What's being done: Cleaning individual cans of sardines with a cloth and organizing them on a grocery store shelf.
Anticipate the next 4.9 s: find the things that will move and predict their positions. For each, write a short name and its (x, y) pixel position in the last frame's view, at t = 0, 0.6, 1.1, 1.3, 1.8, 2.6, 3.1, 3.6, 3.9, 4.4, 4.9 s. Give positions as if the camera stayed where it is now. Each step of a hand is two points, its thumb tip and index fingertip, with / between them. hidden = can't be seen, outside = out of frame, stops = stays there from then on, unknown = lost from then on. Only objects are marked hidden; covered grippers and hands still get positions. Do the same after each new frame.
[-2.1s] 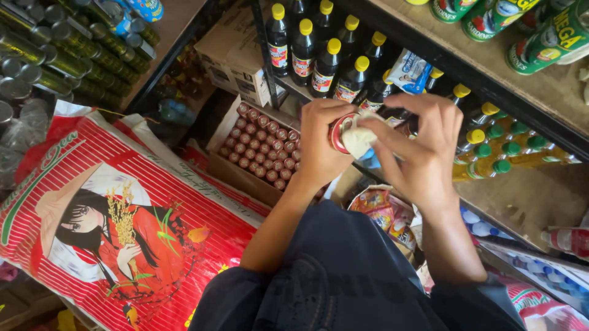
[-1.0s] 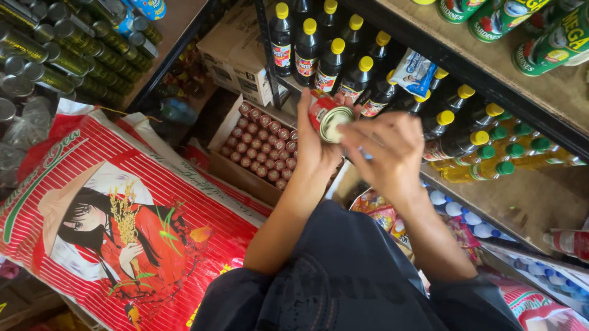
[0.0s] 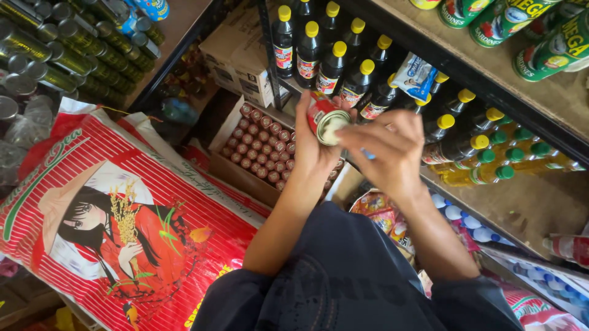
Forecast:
red sardine can: (327, 119) (330, 114) (332, 121) (334, 115) (335, 117) (343, 120) (388, 109) (434, 152) (486, 173) outside outside
small white cloth: (334, 131) (322, 136) (342, 125) (328, 141) (344, 124) (355, 138) (403, 136) (491, 187) (575, 229) outside outside
left hand: (305, 92)/(329, 98) (308, 91)/(340, 97) (309, 96)/(336, 101) (307, 89)/(338, 96) (312, 91)/(341, 99) (320, 91)/(351, 100) (375, 90)/(405, 102) (424, 122)/(451, 135) (481, 145)/(488, 146) outside outside
right hand: (345, 137)/(342, 137) (331, 145)/(325, 138) (355, 128)/(351, 131) (336, 148)/(332, 146) (353, 129)/(349, 126) (362, 139)/(363, 139) (410, 146)/(407, 143) (491, 196)/(490, 189) (575, 239)/(580, 222) outside outside

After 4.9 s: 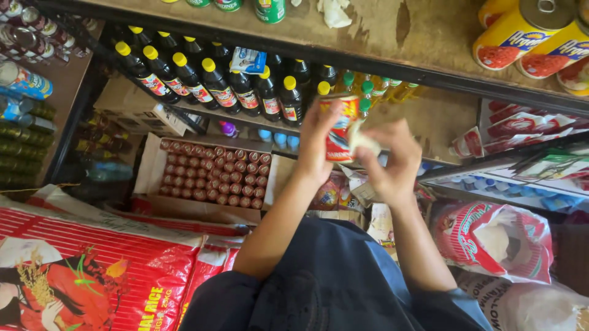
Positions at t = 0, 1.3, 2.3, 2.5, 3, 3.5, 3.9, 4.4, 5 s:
red sardine can: (339, 129) outside outside outside hidden hidden hidden hidden hidden
small white cloth: (363, 141) (349, 12) hidden hidden (298, 52) (216, 155) (225, 161) (273, 172) (252, 170)
left hand: (336, 104)/(340, 99) (356, 22)/(351, 5) (339, 21)/(338, 14) (338, 32)/(337, 28) (289, 58)/(280, 48) (196, 173)/(187, 168) (185, 196)/(176, 195) (202, 202)/(197, 195) (196, 194)/(184, 189)
right hand: (358, 148)/(362, 136) outside outside outside (298, 57)/(297, 30) (216, 156)/(213, 147) (223, 164)/(219, 153) (275, 171)/(270, 165) (254, 170)/(250, 163)

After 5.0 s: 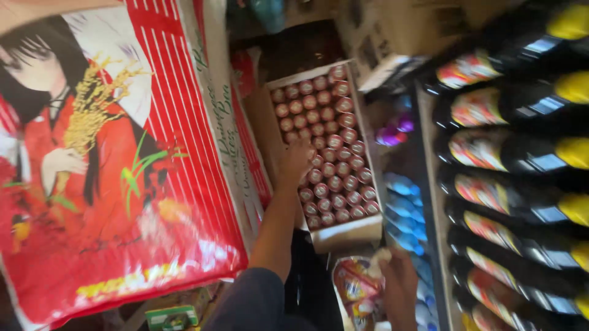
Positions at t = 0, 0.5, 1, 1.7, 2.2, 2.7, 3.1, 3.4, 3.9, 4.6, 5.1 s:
small white cloth: (380, 260) outside outside outside outside outside outside outside outside outside outside
red sardine can: hidden (414, 317) outside outside outside outside outside outside outside outside outside
left hand: (307, 161)/(307, 143) (435, 330)/(431, 277) outside outside outside outside outside outside outside outside outside
right hand: (383, 267)/(388, 251) outside outside outside outside outside outside outside outside outside outside

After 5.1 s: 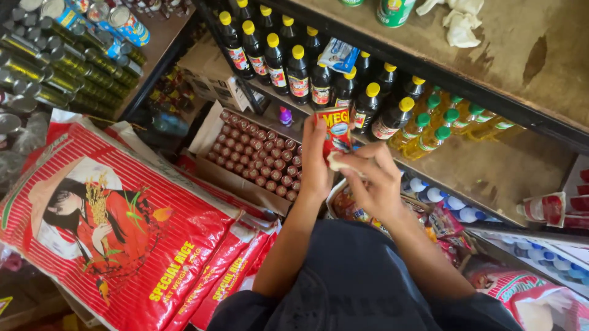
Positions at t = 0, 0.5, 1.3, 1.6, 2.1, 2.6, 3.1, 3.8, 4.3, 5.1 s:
small white cloth: (338, 162) (330, 173) (337, 177) (361, 135) (362, 146) (353, 166) (344, 170) (354, 139) (351, 156) (351, 132)
red sardine can: (335, 135) (333, 144) (334, 148) (352, 155) (350, 150) (340, 137) (335, 142) (346, 158) (338, 154) (344, 156)
left hand: (323, 121)/(331, 112) (315, 129)/(331, 120) (316, 139)/(330, 126) (347, 140)/(348, 123) (331, 134)/(347, 121) (317, 122)/(338, 118) (322, 125)/(332, 119) (331, 139)/(345, 130) (319, 130)/(332, 121) (329, 135)/(340, 124)
right hand: (342, 167)/(340, 159) (338, 170)/(333, 169) (335, 177)/(329, 171) (356, 137)/(358, 126) (355, 150)/(360, 139) (349, 164)/(350, 156) (345, 170)/(343, 165) (360, 143)/(355, 137) (348, 156)/(347, 150) (346, 134)/(347, 126)

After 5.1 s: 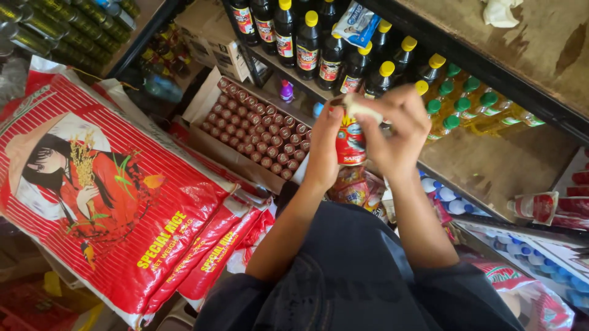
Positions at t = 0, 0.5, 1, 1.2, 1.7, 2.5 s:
small white cloth: (361, 109) (353, 121) (357, 142) (365, 132) (379, 114) (354, 138)
red sardine can: (349, 135) (342, 131) (348, 125) (358, 128) (364, 135) (346, 129)
left hand: (336, 111)/(348, 101) (332, 108)/(347, 97) (333, 104)/(350, 93) (346, 103)/(357, 98) (349, 109)/(364, 102) (332, 110)/(337, 105)
right hand: (355, 111)/(357, 102) (349, 127)/(351, 115) (356, 143)/(355, 136) (364, 131)/(363, 122) (372, 115)/(376, 105) (355, 139)/(353, 132)

